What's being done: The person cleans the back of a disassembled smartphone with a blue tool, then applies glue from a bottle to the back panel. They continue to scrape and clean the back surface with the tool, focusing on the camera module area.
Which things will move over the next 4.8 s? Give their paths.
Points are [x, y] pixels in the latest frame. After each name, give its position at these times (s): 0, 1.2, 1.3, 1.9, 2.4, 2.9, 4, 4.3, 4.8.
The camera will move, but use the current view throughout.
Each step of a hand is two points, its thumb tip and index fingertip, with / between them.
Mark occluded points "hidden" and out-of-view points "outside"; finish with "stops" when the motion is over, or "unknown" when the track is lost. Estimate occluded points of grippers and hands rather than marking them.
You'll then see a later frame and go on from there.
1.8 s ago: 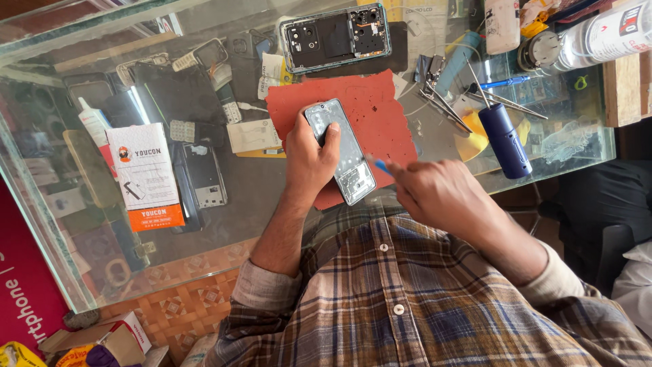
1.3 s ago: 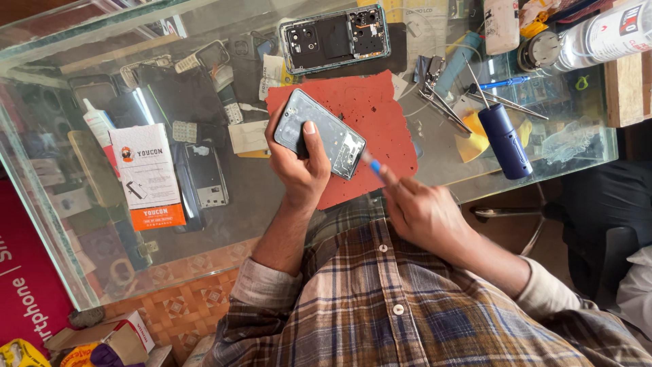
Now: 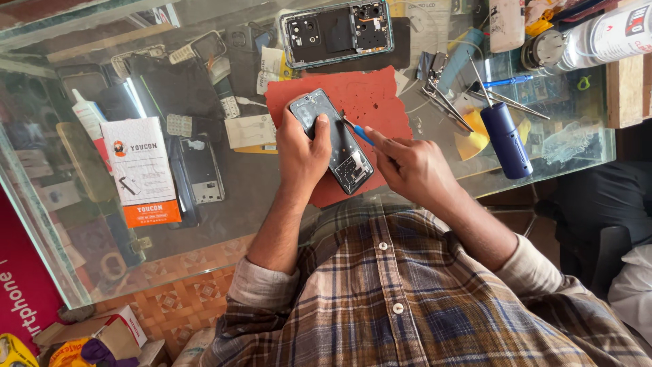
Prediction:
blue-handled cleaning brush: [370, 140] [365, 117] [355, 110] [357, 116] [355, 109] [409, 157] [378, 148] [422, 179] [424, 129]
right hand: [378, 153]/[365, 127] [370, 128]/[359, 100] [358, 120]/[346, 94] [361, 126]/[347, 104] [357, 118]/[344, 95] [415, 168]/[403, 146] [383, 162]/[372, 136] [425, 184]/[415, 166] [440, 112]/[447, 92]

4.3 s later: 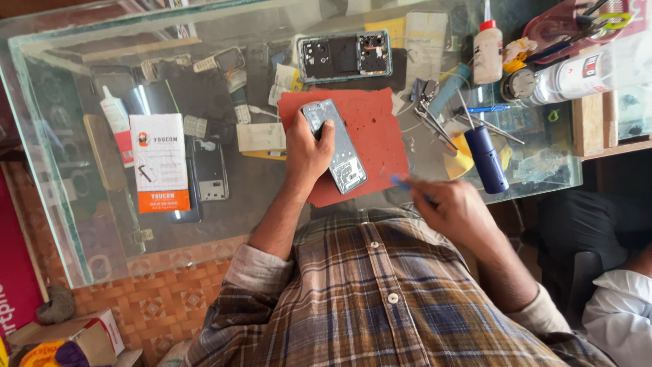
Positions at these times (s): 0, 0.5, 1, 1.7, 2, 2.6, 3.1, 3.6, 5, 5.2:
blue-handled cleaning brush: [413, 191] [417, 147] stops
metal tweezers: [436, 129] [436, 129] [390, 167] [384, 175] [385, 177] [377, 171] stops
left hand: [329, 121]/[321, 113] [325, 121]/[317, 111] [326, 119]/[314, 100] stops
right hand: [415, 196]/[407, 179] [431, 133]/[438, 115] [386, 173]/[389, 162] [377, 177]/[378, 171] [378, 177]/[376, 170] [375, 180]/[369, 166] [372, 176]/[368, 163] stops

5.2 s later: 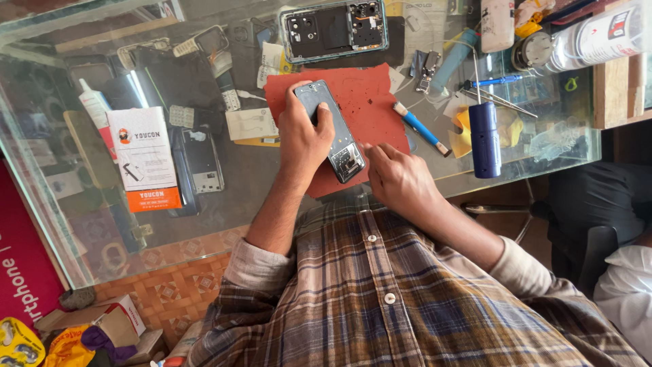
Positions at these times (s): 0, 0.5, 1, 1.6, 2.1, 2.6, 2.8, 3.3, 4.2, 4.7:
blue-handled cleaning brush: [422, 128] [422, 128] [422, 128] [422, 128] [422, 128] [413, 122] [395, 114] [369, 104] [374, 118] [368, 113]
metal tweezers: [371, 154] hidden hidden hidden hidden hidden [438, 112] stops
left hand: [322, 103]/[311, 84] [323, 104]/[311, 83] [322, 106]/[311, 85] [323, 103]/[310, 82] [316, 106]/[306, 84] [328, 112]/[321, 91] stops
right hand: [368, 159]/[365, 148] [342, 103]/[341, 94] [341, 102]/[336, 91] [367, 142]/[364, 137] [428, 126]/[429, 111] [409, 129]/[415, 115] [388, 118]/[397, 107] [366, 113]/[358, 95] [370, 124]/[365, 111] [361, 114]/[358, 99]

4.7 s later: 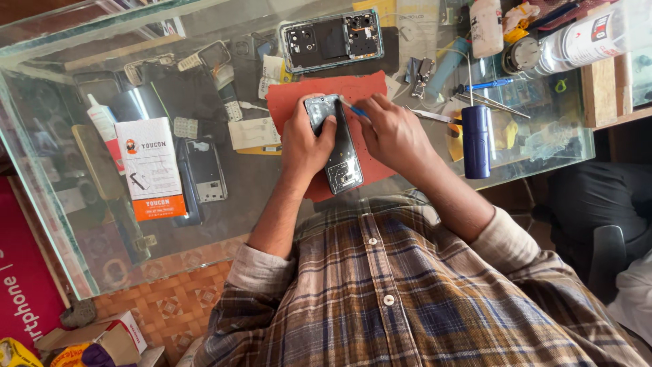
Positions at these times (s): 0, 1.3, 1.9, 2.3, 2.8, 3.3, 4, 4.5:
dark smartphone display panel: [336, 145] [324, 129] [324, 130] [332, 137] stops
blue-handled cleaning brush: [367, 118] [393, 164] [388, 177] [385, 170] [353, 114] [383, 163] [373, 130] [371, 127]
left hand: [331, 116]/[323, 96] [312, 108]/[299, 88] [313, 112]/[295, 92] [326, 112]/[315, 91] [330, 112]/[322, 102] stops
right hand: [360, 121]/[356, 106] [392, 165]/[386, 153] [386, 178]/[378, 169] [381, 169]/[372, 154] [356, 119]/[348, 99] [381, 158]/[371, 150] [365, 128]/[360, 117] [365, 132]/[356, 117]

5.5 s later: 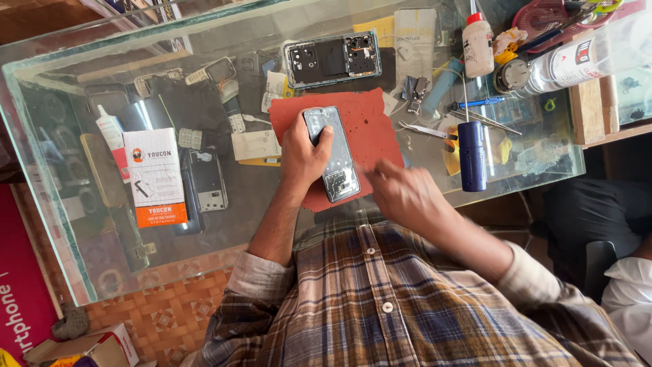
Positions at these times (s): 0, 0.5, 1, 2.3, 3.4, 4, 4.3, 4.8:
dark smartphone display panel: [332, 154] [320, 140] [324, 144] [338, 152] [331, 149] [323, 140] [324, 140] [334, 155]
blue-handled cleaning brush: [387, 182] [387, 193] [381, 196] [360, 128] [379, 178] [388, 190] [387, 188] [378, 142]
left hand: [328, 127]/[321, 119] [310, 123]/[297, 108] [316, 122]/[307, 105] [332, 125]/[325, 116] [324, 123]/[317, 113] [312, 123]/[299, 108] [313, 123]/[299, 108] [332, 129]/[325, 120]
right hand: [375, 185]/[362, 168] [380, 201]/[366, 175] [372, 198]/[359, 185] [360, 128]/[353, 107] [378, 178]/[369, 164] [386, 190]/[380, 175] [386, 191]/[379, 172] [382, 150]/[375, 130]

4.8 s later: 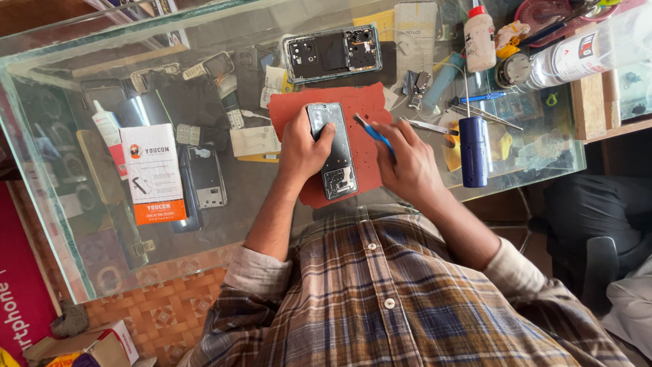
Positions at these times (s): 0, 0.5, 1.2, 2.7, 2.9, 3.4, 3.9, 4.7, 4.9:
dark smartphone display panel: [333, 151] [335, 151] [325, 143] [327, 143] [326, 135] [310, 169] [322, 168] [322, 164] [312, 144]
blue-handled cleaning brush: [380, 138] [366, 128] [370, 207] [424, 136] stops
white glue bottle with red cap: [480, 41] [480, 41] [480, 41] [480, 41] [477, 37] [419, 109] [373, 143] [379, 160] [391, 176]
dark blue cylindrical rotary tool: [474, 152] [474, 152] [474, 152] [474, 152] [469, 129] [498, 148] [479, 153] stops
left hand: [331, 124]/[324, 115] [333, 124]/[326, 112] [317, 122]/[305, 104] [325, 171]/[306, 131] [319, 164]/[299, 129] [302, 133]/[299, 135] [318, 136]/[315, 132] [318, 131]/[314, 130] [301, 121]/[296, 107]
right hand: [382, 146]/[375, 126] [368, 135]/[360, 116] [378, 209]/[369, 194] [463, 63]/[491, 35] [462, 43]/[496, 5] [414, 122]/[421, 93] [366, 155]/[372, 129] [375, 171]/[379, 145] [387, 187]/[390, 161]

